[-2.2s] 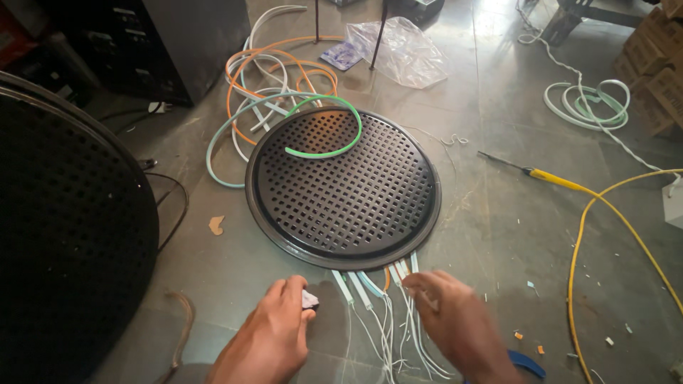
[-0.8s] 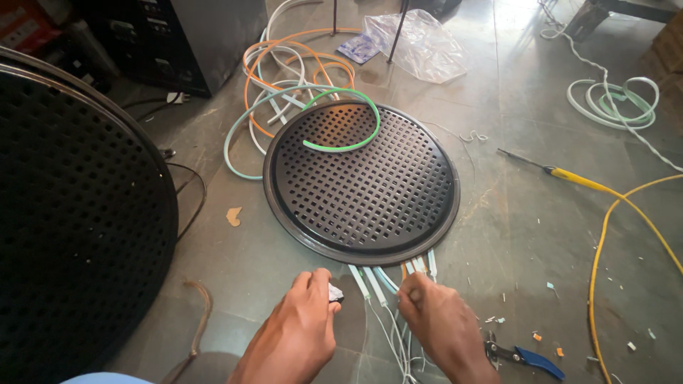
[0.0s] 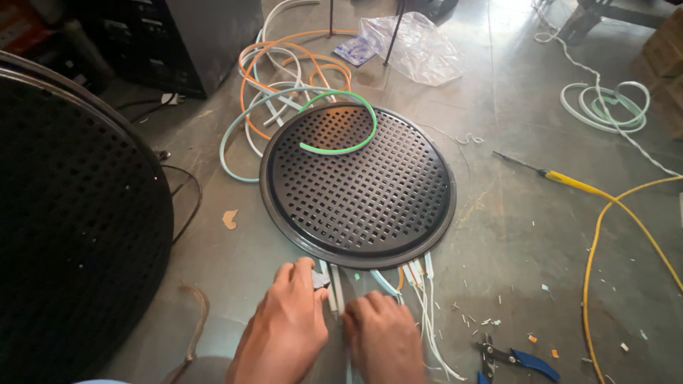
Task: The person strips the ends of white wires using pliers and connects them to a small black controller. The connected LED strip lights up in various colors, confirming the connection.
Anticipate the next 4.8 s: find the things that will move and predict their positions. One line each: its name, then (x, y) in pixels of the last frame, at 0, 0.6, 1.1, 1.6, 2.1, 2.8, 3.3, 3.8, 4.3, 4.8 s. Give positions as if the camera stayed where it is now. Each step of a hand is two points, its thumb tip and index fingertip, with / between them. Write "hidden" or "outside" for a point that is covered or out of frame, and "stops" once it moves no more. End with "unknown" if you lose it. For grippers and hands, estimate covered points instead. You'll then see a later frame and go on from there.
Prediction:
small black controller: (319, 282) (323, 269) (330, 271) (335, 275) (332, 273) (323, 269) (353, 278) (363, 274) (362, 275) (370, 280)
white wire lead of blue LED strip: (408, 326) (408, 326) (408, 326) (385, 340) (362, 340) (361, 314) (373, 308) (382, 305) (388, 306) (401, 296)
left hand: (322, 292)/(310, 271) (326, 277)/(315, 251) (332, 281)/(321, 260) (337, 284)/(326, 270) (335, 283)/(324, 266) (333, 269)/(319, 248) (359, 281)/(353, 246) (369, 282)/(363, 250) (372, 281)/(358, 253) (373, 293)/(364, 258)
right hand: (348, 318)/(352, 310) (348, 348)/(339, 329) (403, 304)/(402, 288) (391, 307)/(400, 295) (379, 305)/(380, 292) (375, 302)/(365, 281) (390, 287)/(384, 278) (381, 295)/(377, 290) (381, 303)/(376, 297) (396, 288)/(384, 290)

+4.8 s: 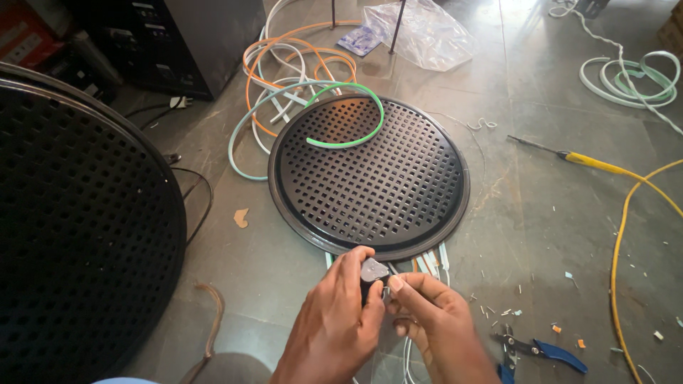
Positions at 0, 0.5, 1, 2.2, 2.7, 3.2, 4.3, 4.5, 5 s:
small black controller: (372, 275) (378, 284) (381, 287) (383, 290) (360, 279) (345, 271) (334, 266) stops
white wire lead of blue LED strip: (386, 293) (393, 298) (398, 302) (399, 300) (376, 291) (364, 287) (370, 321) (375, 323) (353, 323)
left hand: (376, 288)/(366, 254) (380, 297)/(375, 262) (381, 300)/(377, 264) (377, 306)/(370, 267) unknown
right hand: (400, 282)/(389, 285) (400, 285)/(397, 272) (402, 288)/(392, 276) (403, 294)/(395, 286) unknown

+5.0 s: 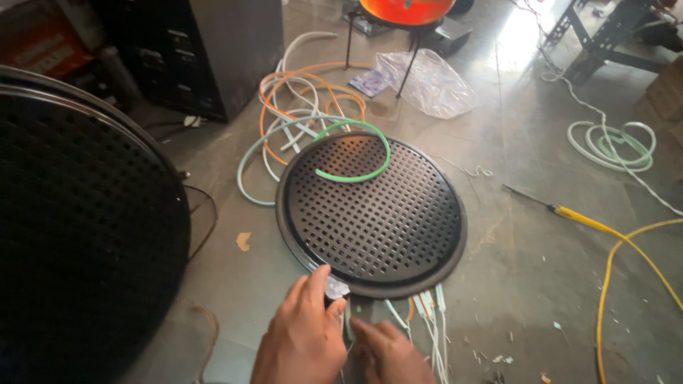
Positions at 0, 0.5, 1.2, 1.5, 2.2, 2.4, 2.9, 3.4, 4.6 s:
small black controller: (335, 290) (341, 291) (342, 292) (344, 294) (344, 294) (353, 303) (369, 313) (376, 313) (384, 323)
white wire lead of blue LED strip: (348, 347) (357, 364) stops
white wire lead of white LED strip: (406, 373) (406, 373) (378, 361) (379, 368) (416, 338) (419, 339) (412, 345) (402, 335) (402, 331)
left hand: (338, 302)/(323, 262) (343, 304)/(330, 266) (344, 303)/(332, 268) (345, 304)/(334, 268) (345, 306)/(333, 272) (360, 310)/(348, 276) (374, 314)/(365, 284) (380, 320)/(371, 288) (388, 336)/(384, 309)
right hand: (370, 348)/(357, 318) (407, 335)/(407, 312) (391, 325)/(401, 316) (395, 355)/(384, 334) (423, 320)/(412, 315) (421, 321)/(410, 310) (412, 327)/(403, 309) (394, 336)/(398, 324) (408, 323)/(406, 312)

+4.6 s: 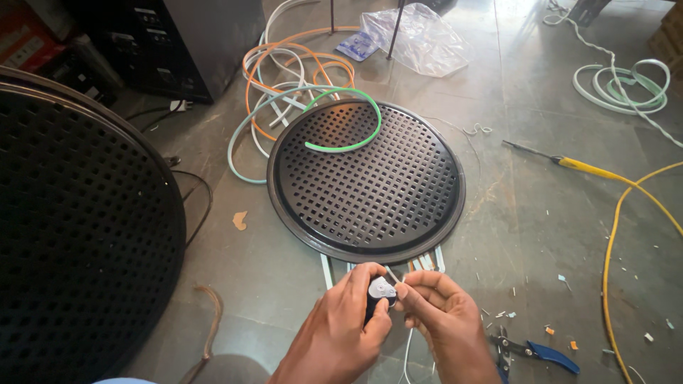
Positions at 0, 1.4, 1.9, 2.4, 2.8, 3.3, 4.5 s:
small black controller: (380, 292) hidden hidden hidden (336, 285) (346, 293) (345, 284)
white wire lead of white LED strip: (399, 299) hidden hidden hidden (412, 326) (391, 336) (361, 350)
white wire lead of orange LED strip: hidden hidden hidden hidden (429, 320) hidden (387, 355)

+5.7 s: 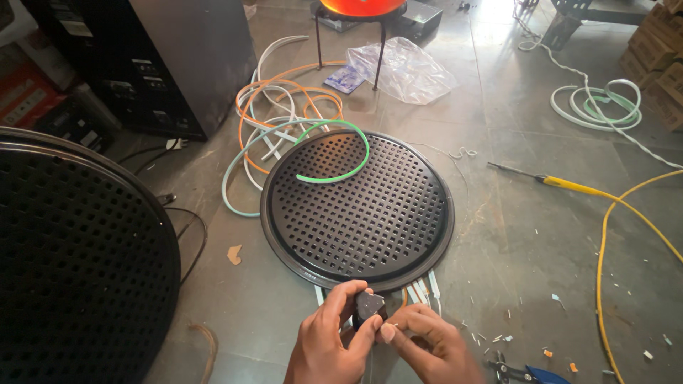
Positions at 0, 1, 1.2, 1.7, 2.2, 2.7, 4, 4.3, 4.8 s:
small black controller: (368, 308) (379, 326) (378, 326) (381, 325) hidden hidden (345, 299) (347, 300) (359, 300)
white wire lead of orange LED strip: (391, 326) (395, 314) (390, 313) (396, 318) hidden hidden (368, 353) (377, 369) (377, 369)
white wire lead of pale blue LED strip: hidden hidden hidden hidden hidden hidden (429, 313) (426, 331) (426, 333)
left hand: (376, 318)/(362, 282) (381, 340)/(376, 296) stops
right hand: (389, 334)/(384, 335) (398, 317)/(399, 304) (400, 319)/(394, 302) (403, 323)/(394, 311) unknown

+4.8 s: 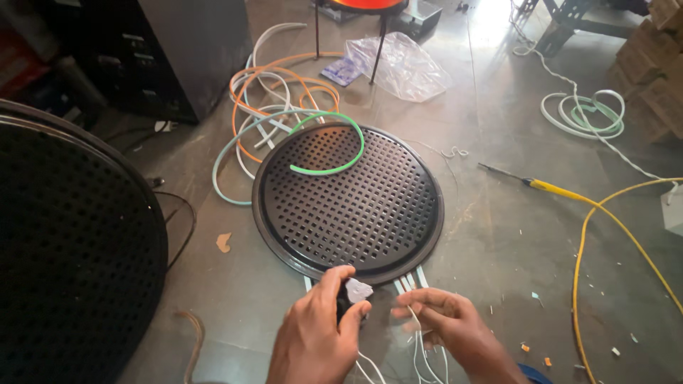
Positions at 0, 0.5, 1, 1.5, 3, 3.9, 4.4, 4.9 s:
small black controller: (354, 295) (372, 292) (375, 295) (383, 294) (387, 292) (392, 292) (367, 286) (345, 281)
white wire lead of pale blue LED strip: (417, 331) (421, 308) (405, 294) (395, 300) (405, 300) (405, 298) hidden hidden
left hand: (361, 303)/(346, 264) (377, 292)/(365, 262) (380, 288)/(371, 256) (384, 293)/(380, 259) (387, 301)/(380, 265) (390, 303)/(386, 267) unknown
right hand: (414, 303)/(404, 299) (415, 295)/(413, 276) (408, 302)/(407, 295) (404, 310)/(402, 297) (412, 300)/(409, 299) (415, 298)/(406, 285) unknown

